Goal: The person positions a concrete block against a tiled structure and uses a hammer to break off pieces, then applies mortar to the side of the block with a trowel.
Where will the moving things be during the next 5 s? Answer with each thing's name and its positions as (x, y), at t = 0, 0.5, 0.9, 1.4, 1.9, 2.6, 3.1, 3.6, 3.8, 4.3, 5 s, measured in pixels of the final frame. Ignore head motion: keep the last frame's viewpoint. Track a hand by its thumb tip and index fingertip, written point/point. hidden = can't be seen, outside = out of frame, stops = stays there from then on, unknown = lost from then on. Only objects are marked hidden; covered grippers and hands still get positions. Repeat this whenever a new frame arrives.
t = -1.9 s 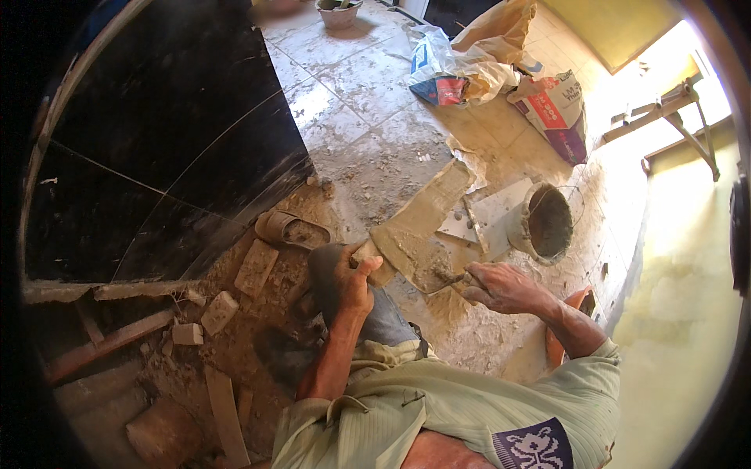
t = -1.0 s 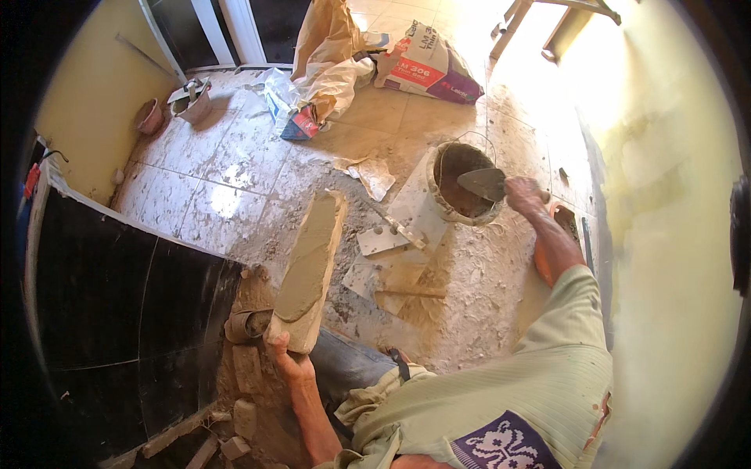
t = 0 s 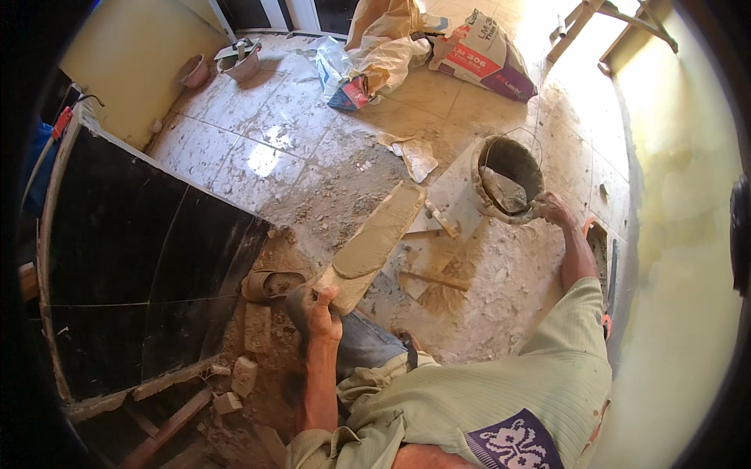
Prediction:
long concrete block coated with mortar: (370, 244) (387, 242) (384, 247) (382, 251) (375, 255) (378, 250) (381, 248) (381, 247) (379, 247) (374, 250) (382, 248)
metal mortar trowel: (507, 195) (508, 190) (510, 192) (503, 191) (380, 243) (389, 239) (373, 277) (402, 260) (408, 257) (438, 230) (464, 249)
left hand: (331, 289)/(325, 272) (344, 277)/(338, 266) (345, 277)/(338, 267) (331, 267)/(339, 264) (322, 269)/(332, 260) (324, 268)/(334, 258) (323, 273)/(332, 264) stops
right hand: (533, 210)/(533, 208) (540, 217)/(538, 208) (538, 221)/(540, 221) (545, 225)/(544, 218) (437, 243)/(430, 231) (440, 249)/(434, 239) (425, 294)/(429, 280) (446, 286)/(442, 265) (450, 279)/(450, 261) (472, 253)/(470, 237) (488, 278)/(492, 269)

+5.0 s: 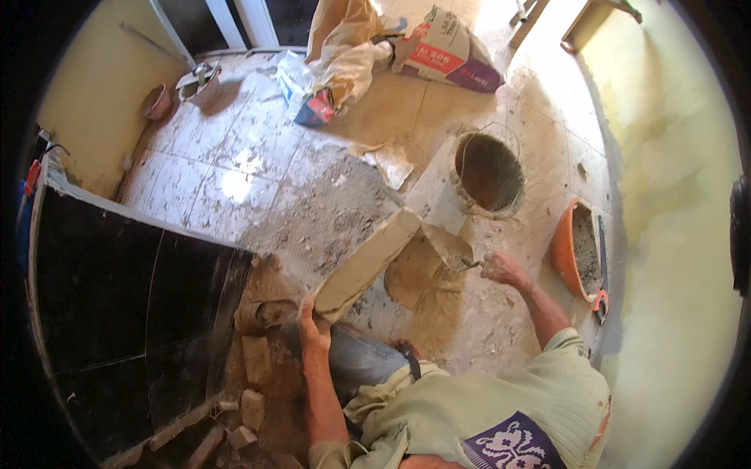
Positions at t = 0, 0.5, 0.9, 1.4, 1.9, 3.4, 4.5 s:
long concrete block coated with mortar: (367, 263) (364, 262) (363, 264) (362, 267) (362, 262) (369, 241) (381, 233)
metal mortar trowel: (451, 250) (429, 219) (415, 239) (440, 244) (483, 196) (485, 188) (401, 201)
left hand: (307, 300)/(315, 290) (308, 298)/(317, 288) (308, 298)/(318, 287) (329, 308)/(322, 287) (365, 294)/(325, 272) (365, 278)/(318, 254) (394, 247)/(345, 219)
right hand: (479, 275)/(483, 265) (448, 265)/(458, 252) (436, 277)/(440, 267) (445, 288)/(452, 274) (474, 250)/(480, 242) (516, 206)/(521, 206) (490, 203)/(480, 180)

